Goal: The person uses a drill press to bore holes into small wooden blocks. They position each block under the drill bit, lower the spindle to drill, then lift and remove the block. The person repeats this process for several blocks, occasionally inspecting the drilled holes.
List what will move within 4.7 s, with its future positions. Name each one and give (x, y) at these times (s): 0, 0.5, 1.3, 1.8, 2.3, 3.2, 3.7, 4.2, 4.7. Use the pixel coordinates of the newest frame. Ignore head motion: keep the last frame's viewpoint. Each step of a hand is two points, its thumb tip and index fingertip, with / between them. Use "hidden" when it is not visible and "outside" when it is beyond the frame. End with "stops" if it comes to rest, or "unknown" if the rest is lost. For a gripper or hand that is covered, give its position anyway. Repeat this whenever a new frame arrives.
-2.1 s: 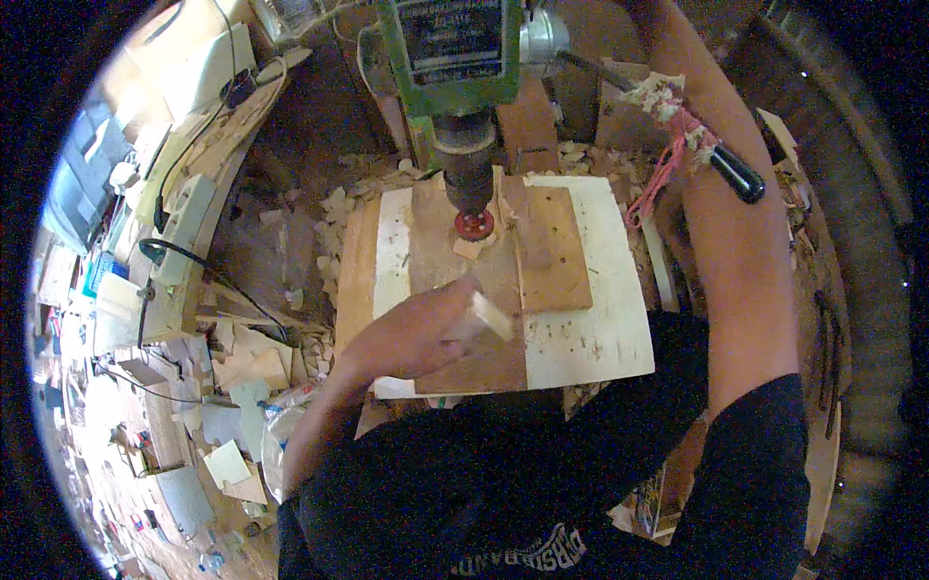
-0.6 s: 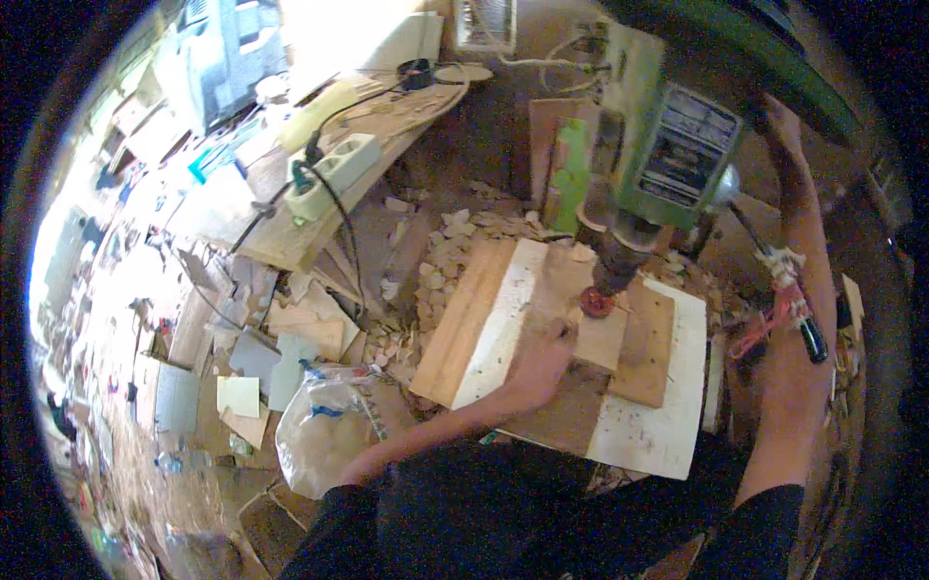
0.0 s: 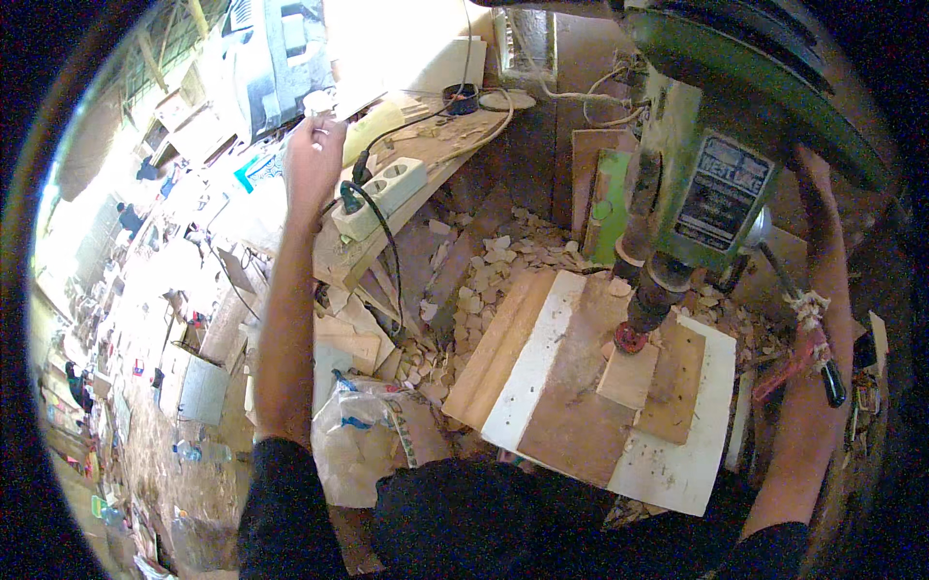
black power plug: (360, 171) (393, 163) (391, 166) (389, 168) (389, 167) (389, 166) (390, 168) (387, 167) hidden
left hand: (350, 134)/(338, 142) (392, 146)/(369, 157) (415, 133)/(402, 131) (387, 160)/(380, 159) (387, 159)/(386, 157) (381, 160)/(377, 164) (388, 162)/(381, 164) (386, 158)/(384, 158) (388, 156)/(387, 158)
right hand: (795, 133)/(792, 138) (783, 124)/(781, 132) (785, 123)/(779, 129) (795, 111)/(786, 125) stops

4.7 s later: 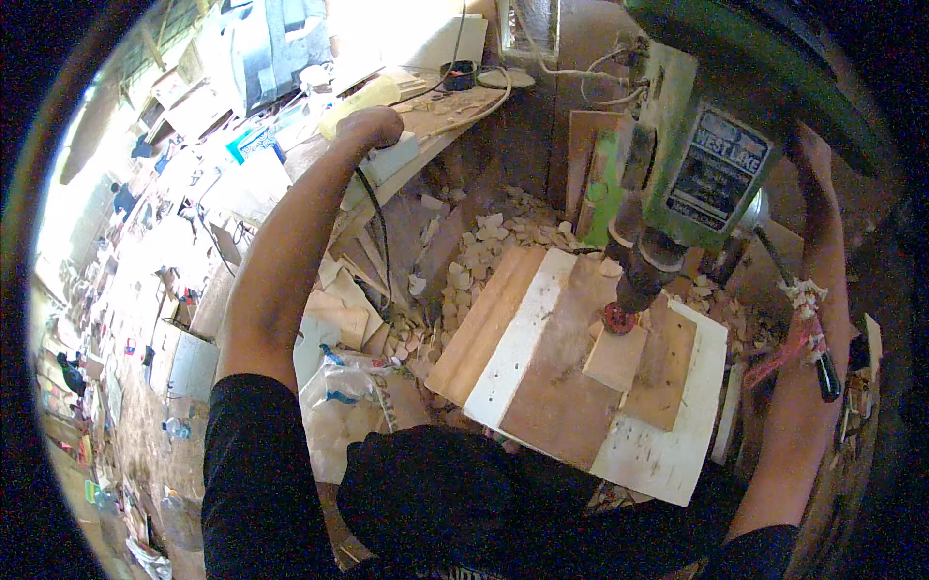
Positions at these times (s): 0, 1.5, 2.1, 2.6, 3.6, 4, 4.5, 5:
drill press feed lever with pink string: (807, 312) (810, 315) (801, 316) (837, 271) (794, 149) (796, 149) (799, 140) (790, 155)
left hand: (382, 129)/(381, 131) (413, 74)/(381, 70) (586, 202)/(593, 201) (616, 260)/(634, 261) (710, 370)/(719, 354) (759, 385)/(792, 355) (585, 362)/(587, 345) (589, 377)/(583, 340)
right hand: (796, 110)/(789, 123) (797, 113)/(794, 119) (782, 104)/(782, 107) (766, 114)/(765, 121) (711, 228)/(699, 237) (808, 142)/(789, 147) (803, 82)/(796, 79) (795, 69)/(790, 67)

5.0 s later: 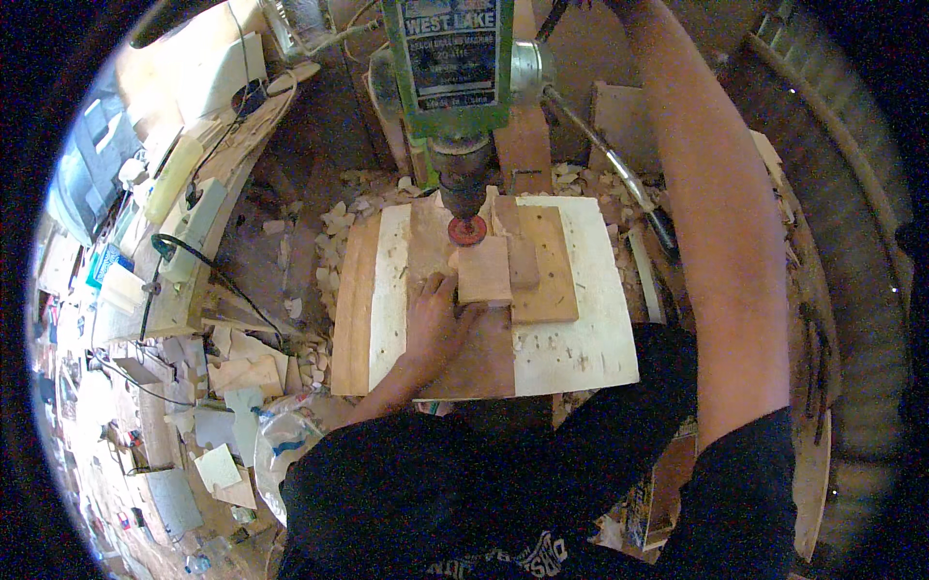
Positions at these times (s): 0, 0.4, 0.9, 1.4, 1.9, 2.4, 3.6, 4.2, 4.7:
drill press feed lever with pink string: (573, 4) (565, 9) (561, 18) outside outside outside (610, 164) (601, 177) (596, 179)
right hand: outside outside outside outside outside outside (658, 186)/(662, 181) (623, 203)/(635, 194) (613, 204)/(625, 194)

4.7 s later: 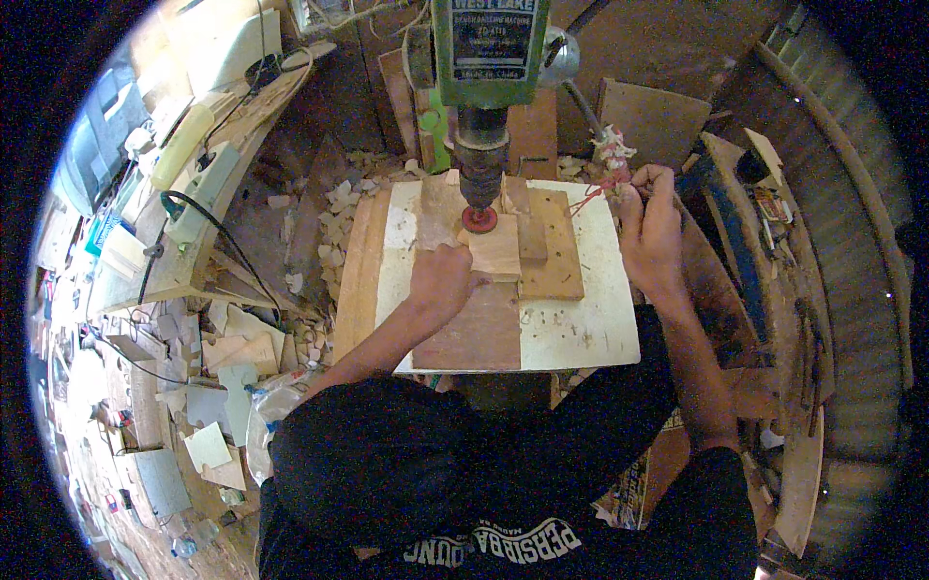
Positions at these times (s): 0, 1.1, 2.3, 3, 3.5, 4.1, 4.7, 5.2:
drill press feed lever with pink string: (613, 157) (591, 152) (641, 144) (588, 147) (583, 143) outside (605, 3) (677, 89)
left hand: (485, 282)/(456, 267) (483, 278)/(455, 264) (491, 280)/(464, 274) (490, 279)/(461, 269) (489, 280)/(460, 269) (482, 276)/(463, 272) (440, 242)/(434, 208) (482, 280)/(468, 260)
right hand: (622, 187)/(634, 179) (587, 182)/(606, 171) (661, 178)/(672, 180) (583, 173)/(601, 165) (574, 165)/(590, 154) outside outside (720, 85)/(732, 88)

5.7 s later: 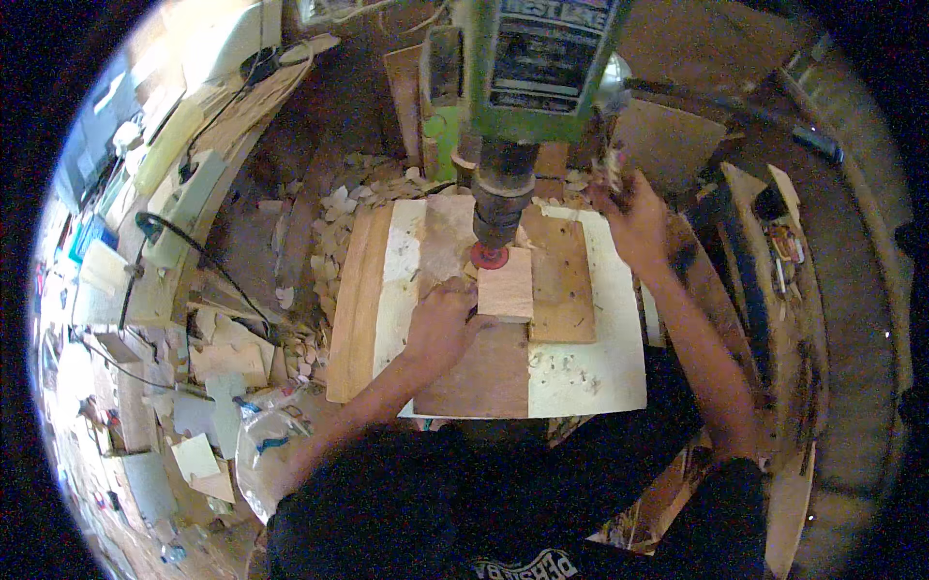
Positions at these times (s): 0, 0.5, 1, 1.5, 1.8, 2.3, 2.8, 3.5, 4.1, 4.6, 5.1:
drill press feed lever with pink string: (610, 170) (597, 163) (618, 190) (681, 14) (681, 12) (683, 181) (591, 153) (595, 155) (705, 28) (599, 20) (624, 25)
left hand: (487, 319)/(475, 303) (486, 322)/(472, 307) (485, 321)/(474, 304) (447, 290)/(454, 282) (453, 278)/(453, 262) (487, 314)/(466, 305) (487, 315)/(467, 302) (488, 314)/(467, 305) (473, 326)/(471, 303) (291, 400)/(291, 349) (349, 393)/(346, 360)
right hand: (601, 195)/(615, 186) (591, 185)/(604, 171) (607, 218)/(623, 205) outside outside (705, 218)/(706, 221) (579, 158)/(588, 157) (585, 178)/(597, 179) outside outside outside

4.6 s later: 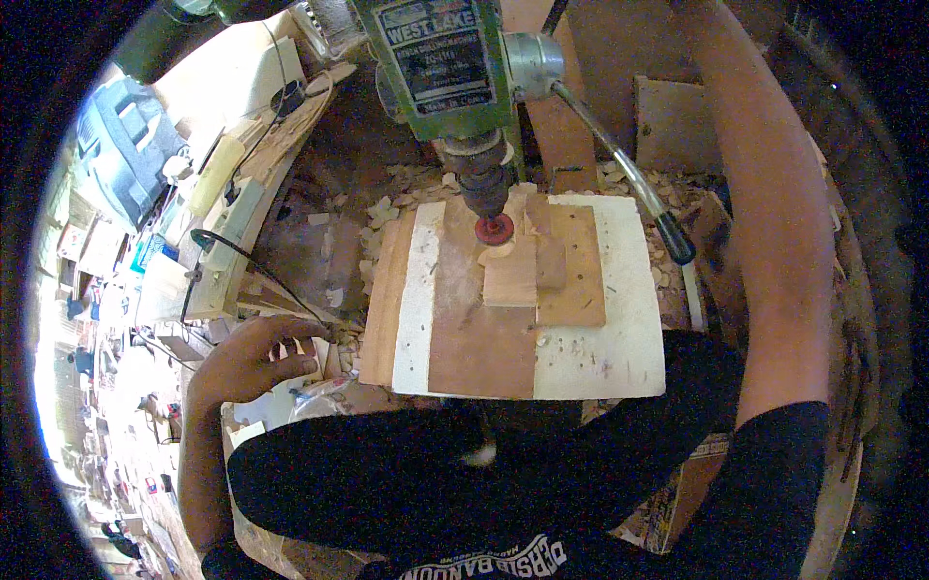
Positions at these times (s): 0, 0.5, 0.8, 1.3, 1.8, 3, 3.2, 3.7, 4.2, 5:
small wooden block: (509, 275) (509, 275) (509, 275) (527, 280) (536, 285) (524, 278) (524, 278) (526, 277) (539, 278) (538, 275)
drill press feed lever with pink string: (563, 6) (574, 4) (583, 3) (702, 137) (619, 174) outside outside outside (672, 167) (621, 146)
left hand: (313, 370)/(317, 330) (364, 367)/(366, 340) (486, 308)/(470, 283) (519, 316)/(500, 300) (523, 321)/(508, 314) (491, 308)/(496, 301) (476, 278)/(488, 271) (513, 300)/(497, 289) (515, 303)/(508, 294) (517, 302)/(506, 294)

